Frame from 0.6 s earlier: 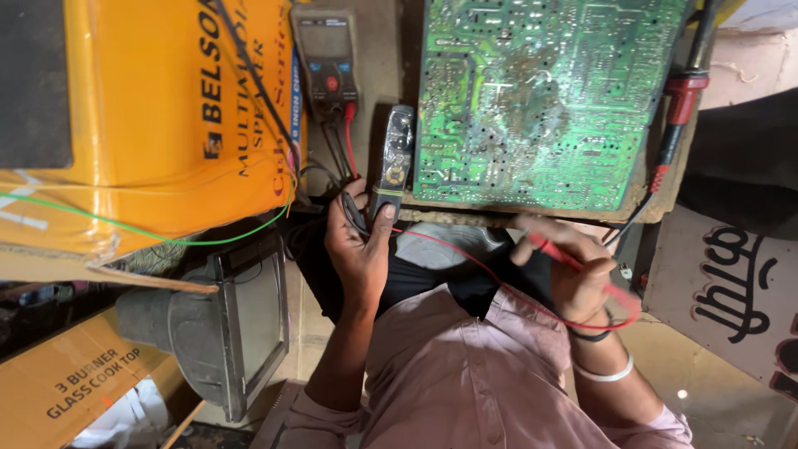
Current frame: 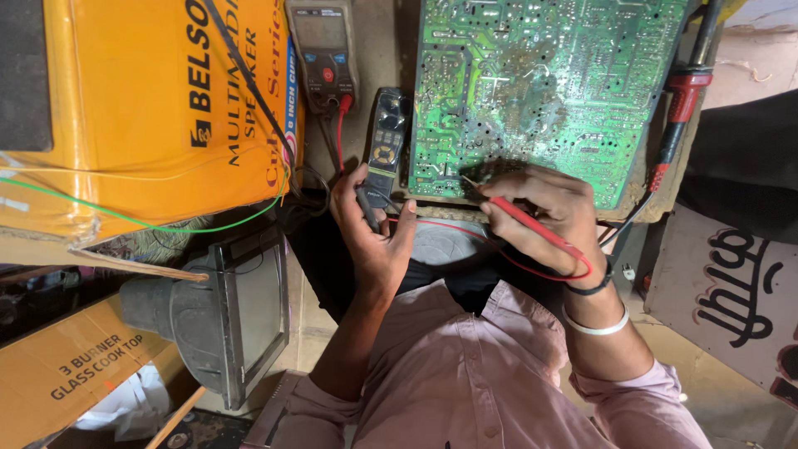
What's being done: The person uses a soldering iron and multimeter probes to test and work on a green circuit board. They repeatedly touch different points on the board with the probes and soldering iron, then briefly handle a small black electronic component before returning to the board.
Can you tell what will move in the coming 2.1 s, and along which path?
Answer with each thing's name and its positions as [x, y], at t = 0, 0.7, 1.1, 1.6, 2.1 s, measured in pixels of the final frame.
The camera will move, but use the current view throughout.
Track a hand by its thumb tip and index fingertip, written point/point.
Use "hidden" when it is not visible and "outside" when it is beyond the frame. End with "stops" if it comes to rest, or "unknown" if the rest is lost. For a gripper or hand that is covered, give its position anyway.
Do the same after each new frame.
red multimeter probe: [524, 220] [496, 215] [627, 231] [738, 236] [733, 290]
black multimeter probe: [368, 208] [384, 204] [391, 203] [395, 204] [400, 206]
left hand: [413, 208]/[366, 170] [418, 196]/[394, 175] [422, 199]/[406, 180] [424, 196]/[407, 176] [425, 197]/[412, 174]
right hand: [491, 210]/[492, 192] [462, 201]/[464, 186] [600, 196]/[612, 190] [725, 209]/[732, 192] [743, 276]/[747, 242]

